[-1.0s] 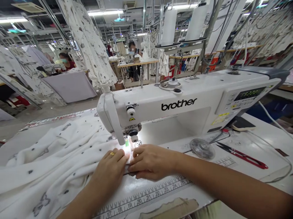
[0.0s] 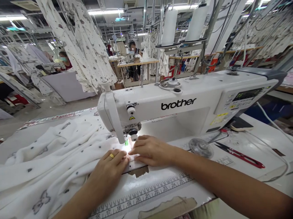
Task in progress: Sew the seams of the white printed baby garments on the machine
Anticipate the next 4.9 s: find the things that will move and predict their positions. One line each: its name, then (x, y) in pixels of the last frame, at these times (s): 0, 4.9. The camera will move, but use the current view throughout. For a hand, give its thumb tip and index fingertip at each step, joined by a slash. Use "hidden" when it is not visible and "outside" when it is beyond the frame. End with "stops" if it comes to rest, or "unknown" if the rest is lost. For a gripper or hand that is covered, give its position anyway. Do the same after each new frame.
right hand: (135, 161)/(130, 159) outside/(131, 207)

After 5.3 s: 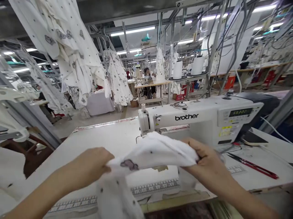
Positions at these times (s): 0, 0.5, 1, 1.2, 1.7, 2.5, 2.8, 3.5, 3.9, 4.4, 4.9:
small white bear-print ruffled panel: (135, 161) (115, 177) (118, 174) (124, 157) (125, 157) (127, 150) (126, 150) (126, 149) stops
left hand: (106, 167)/(109, 170) (94, 174)/(106, 172) (129, 145)/(132, 140) (136, 164)/(144, 155) (140, 168)/(149, 156) (142, 155)/(150, 147) (143, 155)/(153, 152) (142, 154)/(153, 154) (146, 153)/(150, 154) (147, 151)/(151, 154) (144, 155)/(152, 155)
right hand: (174, 158)/(171, 152) outside/(155, 212) (155, 170)/(156, 171) (156, 168)/(151, 164) (155, 174)/(153, 168) (154, 164)/(153, 158) (156, 164)/(153, 157) (156, 159)/(154, 157) (152, 158)/(153, 153) (153, 154)/(156, 156) (155, 159)/(154, 157)

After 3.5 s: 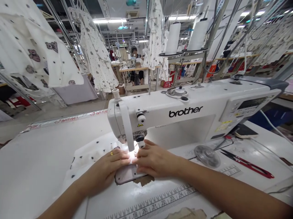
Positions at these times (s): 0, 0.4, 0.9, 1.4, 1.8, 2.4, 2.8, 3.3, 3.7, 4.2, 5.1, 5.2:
small white bear-print ruffled panel: (92, 161) (91, 162) (91, 162) (91, 159) (89, 156) (88, 154) (76, 189) (78, 188) (81, 186) (85, 175) (86, 172) (86, 172)
left hand: (119, 164)/(134, 162) (125, 161)/(130, 161) (125, 159)/(130, 162) (122, 163)/(133, 162) (120, 151)/(130, 149) (119, 150)/(129, 149) (97, 133)/(103, 131) (126, 162)/(121, 165) (125, 175)/(135, 163) (123, 164)/(134, 154) (121, 161)/(131, 157) (122, 160)/(131, 155)
right hand: (137, 171)/(135, 165) (132, 167)/(135, 158) (134, 162)/(138, 163) (136, 170)/(136, 165) (135, 168)/(134, 155) (136, 162)/(138, 157) (138, 160)/(134, 157) (136, 177)/(133, 173) (137, 171)/(136, 168) (136, 164)/(132, 159) (135, 156)/(135, 155) (134, 156)/(135, 158)

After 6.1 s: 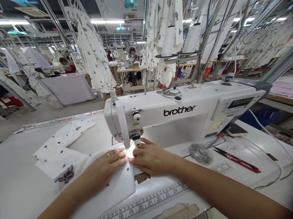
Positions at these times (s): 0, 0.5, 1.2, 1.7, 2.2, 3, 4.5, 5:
small white bear-print ruffled panel: (82, 165) (81, 162) (79, 166) (78, 178) (103, 210) (108, 202) outside outside
left hand: (113, 164)/(131, 159) (114, 156)/(128, 152) (109, 155)/(126, 148) (65, 160)/(67, 159) outside/(112, 207) (119, 182)/(121, 157) unknown
right hand: (135, 164)/(133, 163) (133, 163)/(131, 157) (133, 158)/(133, 156) (130, 167)/(127, 161) (128, 201)/(118, 185) (130, 184)/(129, 172) (134, 171)/(128, 168) unknown

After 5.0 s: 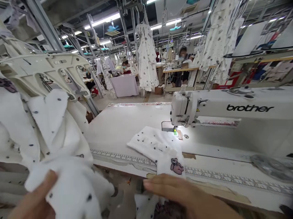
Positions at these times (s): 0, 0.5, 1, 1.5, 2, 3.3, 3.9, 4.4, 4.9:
large white bear-print baby garment: hidden (127, 156) (129, 148) (142, 146) (145, 145) (145, 134) (144, 135) (146, 133) (146, 132)
right hand: outside/(147, 187) (158, 150)/(152, 144) (142, 160)/(142, 143) (180, 152)/(166, 136) (190, 158)/(177, 145) (182, 147)/(178, 147) (179, 146)/(178, 145) (181, 143)/(178, 140) (182, 142)/(180, 139)

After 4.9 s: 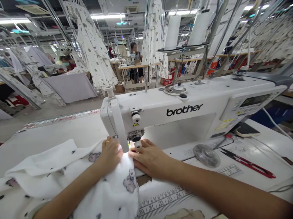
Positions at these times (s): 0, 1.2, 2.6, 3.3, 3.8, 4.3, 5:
large white bear-print baby garment: (73, 176) (71, 183) (74, 178) (75, 175) (73, 176) (79, 173) (79, 174)
left hand: (121, 147)/(120, 152) (118, 186)/(130, 181) (118, 160)/(119, 158) (120, 171)/(126, 163) (122, 169)/(134, 162) (121, 159)/(122, 158) (122, 166)/(132, 164)
right hand: (132, 164)/(131, 159) (136, 216)/(143, 215) (131, 176)/(131, 170) (140, 181)/(141, 182) (136, 177)/(141, 175) (137, 174)/(140, 175) (140, 176)/(143, 177)

